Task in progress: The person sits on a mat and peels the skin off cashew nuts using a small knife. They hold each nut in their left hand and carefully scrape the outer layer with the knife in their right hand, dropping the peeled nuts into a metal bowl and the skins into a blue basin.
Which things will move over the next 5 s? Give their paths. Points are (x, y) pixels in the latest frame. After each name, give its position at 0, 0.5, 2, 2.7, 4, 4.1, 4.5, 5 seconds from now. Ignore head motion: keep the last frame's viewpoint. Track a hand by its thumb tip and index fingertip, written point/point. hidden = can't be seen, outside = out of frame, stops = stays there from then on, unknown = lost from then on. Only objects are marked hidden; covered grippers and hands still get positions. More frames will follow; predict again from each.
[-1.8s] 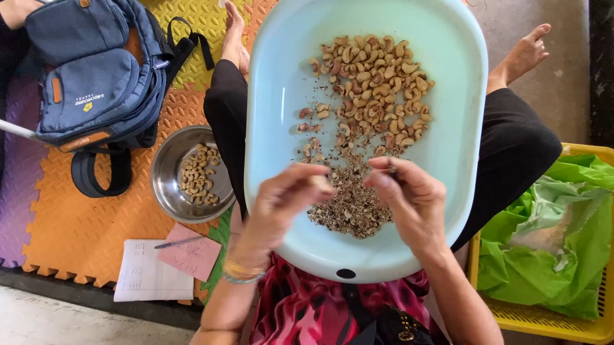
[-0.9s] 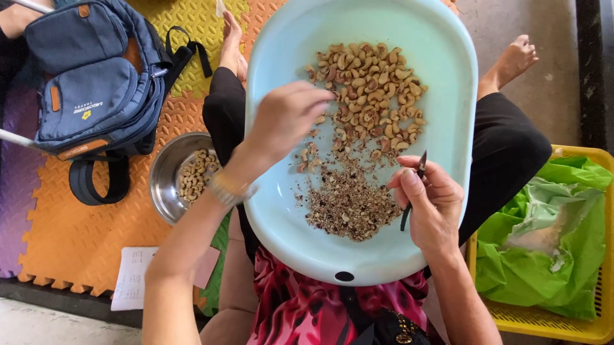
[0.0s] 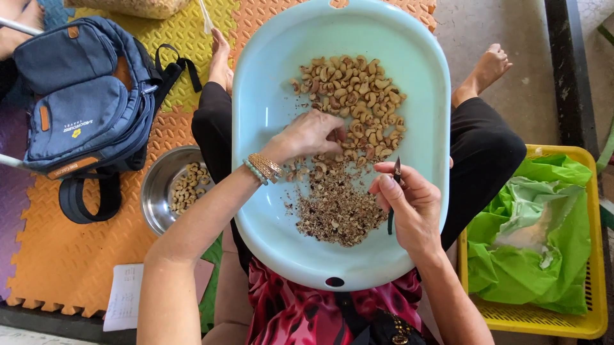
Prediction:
small black-handled knife: (393, 195) (377, 182) (357, 190) (360, 192) (397, 184) stops
cashew nut: hidden (330, 148) (320, 179) (329, 183) hidden hidden hidden hidden
left hand: (339, 152)/(340, 140) (324, 157)/(334, 146) (317, 188)/(317, 168) (324, 193)/(323, 176) (261, 169)/(268, 167) (309, 190)/(313, 190) (337, 149)/(348, 145) (323, 166)/(328, 167)
right hand: (385, 179)/(377, 168) (365, 182)/(359, 166) (346, 182)/(334, 172) (341, 188)/(338, 179) (393, 172)/(388, 158) stops

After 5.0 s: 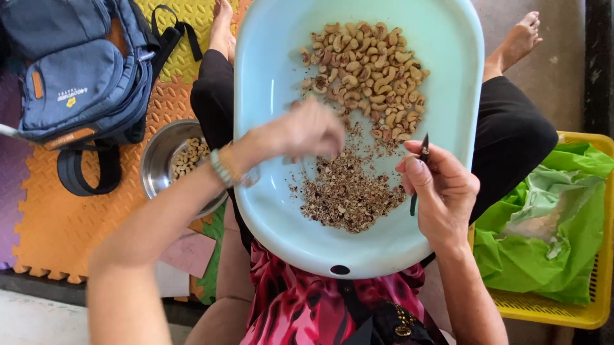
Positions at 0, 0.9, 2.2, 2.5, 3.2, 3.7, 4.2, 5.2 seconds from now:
small black-handled knife: (418, 174) (421, 172) (439, 171) (442, 169) (440, 170) (438, 166) (403, 156) (372, 184)
cashew nut: hidden hidden hidden hidden hidden hidden (329, 109) (338, 171)
left hand: (333, 150)/(339, 151) (361, 154)/(370, 152) (349, 140)/(357, 145) (390, 149)/(402, 153) (301, 133)/(307, 136) (288, 62)/(295, 65) (328, 119)/(336, 107) (328, 172)/(342, 162)
right hand: (411, 162)/(407, 147) (414, 160)/(412, 145) (439, 155)/(435, 141) (443, 155)/(439, 140) (441, 156)/(437, 140) (439, 154)/(435, 136) (393, 160)/(388, 145) (352, 175)/(347, 163)

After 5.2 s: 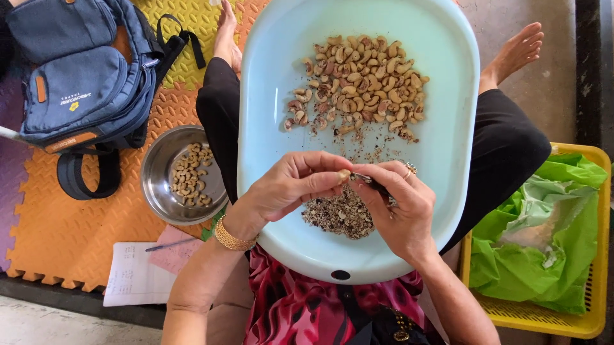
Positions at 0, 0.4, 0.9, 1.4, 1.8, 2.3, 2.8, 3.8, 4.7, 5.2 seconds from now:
small black-handled knife: (378, 188) (383, 186) (382, 169) (374, 183) (377, 185) (375, 181) (399, 171) (401, 171) (389, 177) (374, 183)
cashew nut: (343, 175) (344, 178) (335, 169) (341, 172) (346, 173) (334, 173) (208, 160) hidden hidden hidden
left hand: (334, 176)/(347, 167) (334, 176)/(347, 169) (323, 165)/(341, 163) (330, 166)/(338, 158) (343, 175)/(345, 162) (323, 167)/(336, 162) (197, 161)/(198, 146) (297, 77)/(304, 82) (354, 174)/(358, 159) (335, 165)/(345, 153)
right hand: (358, 179)/(354, 168) (360, 179)/(359, 170) (382, 172)/(363, 163) (364, 182)/(356, 169) (359, 179)/(356, 175) (361, 181)/(355, 177) (392, 176)/(380, 168) (393, 177)/(388, 162) (369, 175)/(370, 168) (368, 180)/(360, 166)

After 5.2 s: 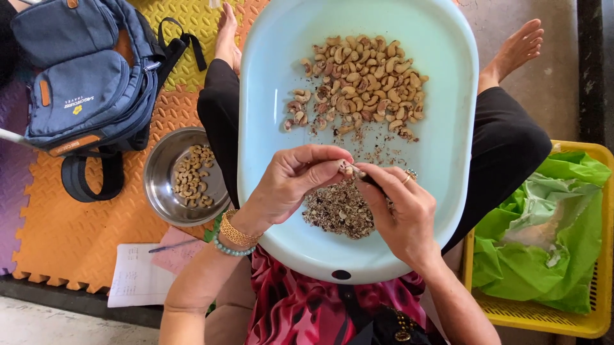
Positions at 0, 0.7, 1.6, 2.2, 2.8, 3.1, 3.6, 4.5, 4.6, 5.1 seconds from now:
small black-handled knife: (373, 183) (362, 183) (376, 191) (382, 193) (381, 195) (380, 195) (379, 194) (371, 188) (371, 190) (375, 185)
cashew nut: (346, 168) (341, 163) (336, 168) (333, 168) (330, 170) (330, 174) (331, 174) (324, 173) (332, 175) (344, 178)
left hand: (333, 165)/(344, 153) (336, 173)/(342, 150) (335, 177)/(339, 159) (330, 177)/(337, 163) (329, 180)/(333, 164) (327, 183)/(331, 167) (328, 182)/(334, 165) (323, 184)/(326, 167) (331, 187)/(333, 169) (335, 185)/(345, 172)
right hand: (367, 180)/(359, 166) (359, 183)/(353, 169) (357, 185)/(348, 172) (360, 182)/(348, 168) (353, 186)/(345, 173) (351, 186)/(342, 174) (353, 184)/(345, 173) (354, 186)/(349, 175) (348, 185)/(346, 170) (357, 175)/(356, 169)

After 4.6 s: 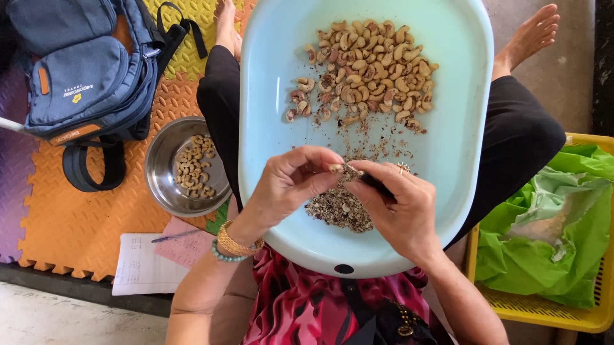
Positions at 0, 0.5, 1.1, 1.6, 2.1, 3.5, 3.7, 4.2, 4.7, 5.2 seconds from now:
cashew nut: (337, 169) (349, 173) (343, 182) (333, 173) (332, 172) (331, 172) (331, 170) (329, 168) (329, 171) (329, 176)
left hand: (335, 182)/(338, 163) (339, 179)/(350, 166) (340, 195)/(344, 171) (333, 187)/(334, 164) (330, 188)/(329, 165) (327, 184)/(329, 163) (327, 184)/(328, 162) (327, 183)/(325, 163) (327, 183)/(325, 163) (326, 186)/(329, 166)
right hand: (352, 180)/(351, 164) (363, 169)/(362, 164) (359, 178)/(358, 165) (352, 187)/(343, 175) (350, 189)/(341, 179) (363, 181)/(353, 171) (353, 183)/(344, 175) stops

